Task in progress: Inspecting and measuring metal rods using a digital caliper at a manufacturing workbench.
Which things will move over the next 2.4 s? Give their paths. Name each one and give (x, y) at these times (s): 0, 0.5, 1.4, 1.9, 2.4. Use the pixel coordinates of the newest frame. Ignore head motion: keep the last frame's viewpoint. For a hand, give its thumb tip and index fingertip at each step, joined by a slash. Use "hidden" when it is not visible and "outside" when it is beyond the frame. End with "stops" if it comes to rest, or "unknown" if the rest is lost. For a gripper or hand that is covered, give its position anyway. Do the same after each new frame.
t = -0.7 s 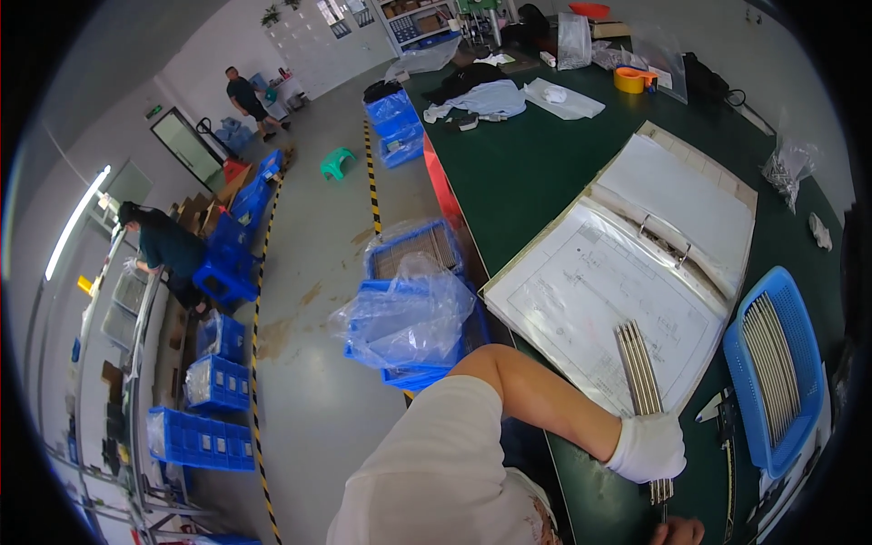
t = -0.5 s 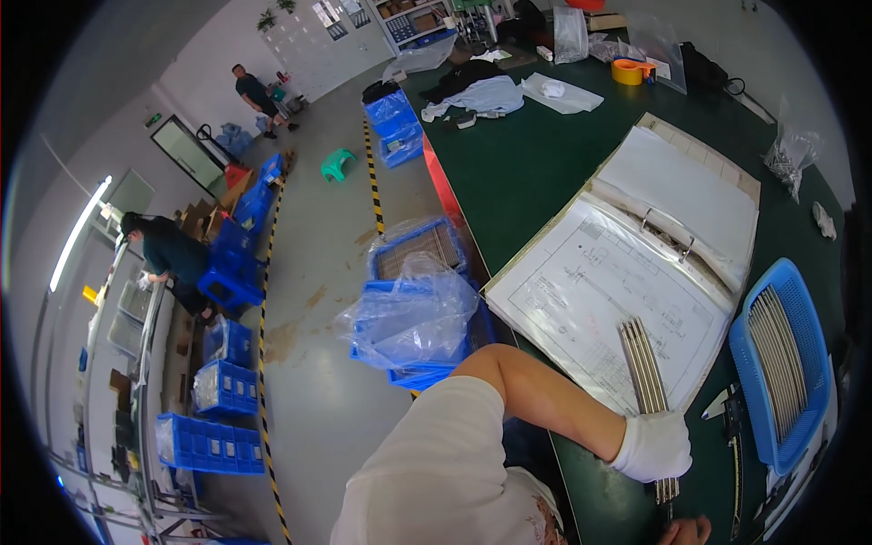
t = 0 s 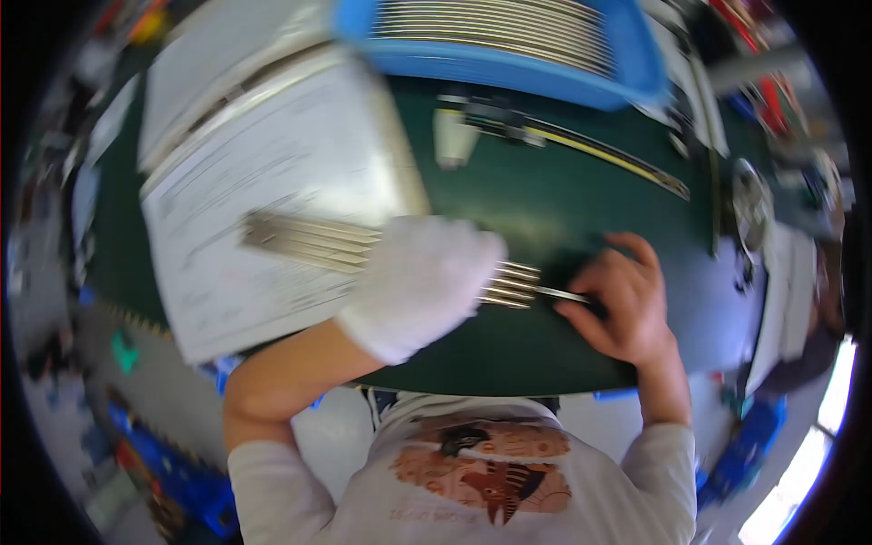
bundle of steel rods: (391, 258) (399, 272) (401, 272) (400, 268) hidden
small metal pin gauge: (564, 294) (554, 312) (547, 313) (556, 308) (562, 308)
right hand: (563, 302)/(581, 288) (557, 321)/(578, 307) (549, 317)/(575, 311) (558, 313)/(581, 305) (557, 310)/(582, 303)

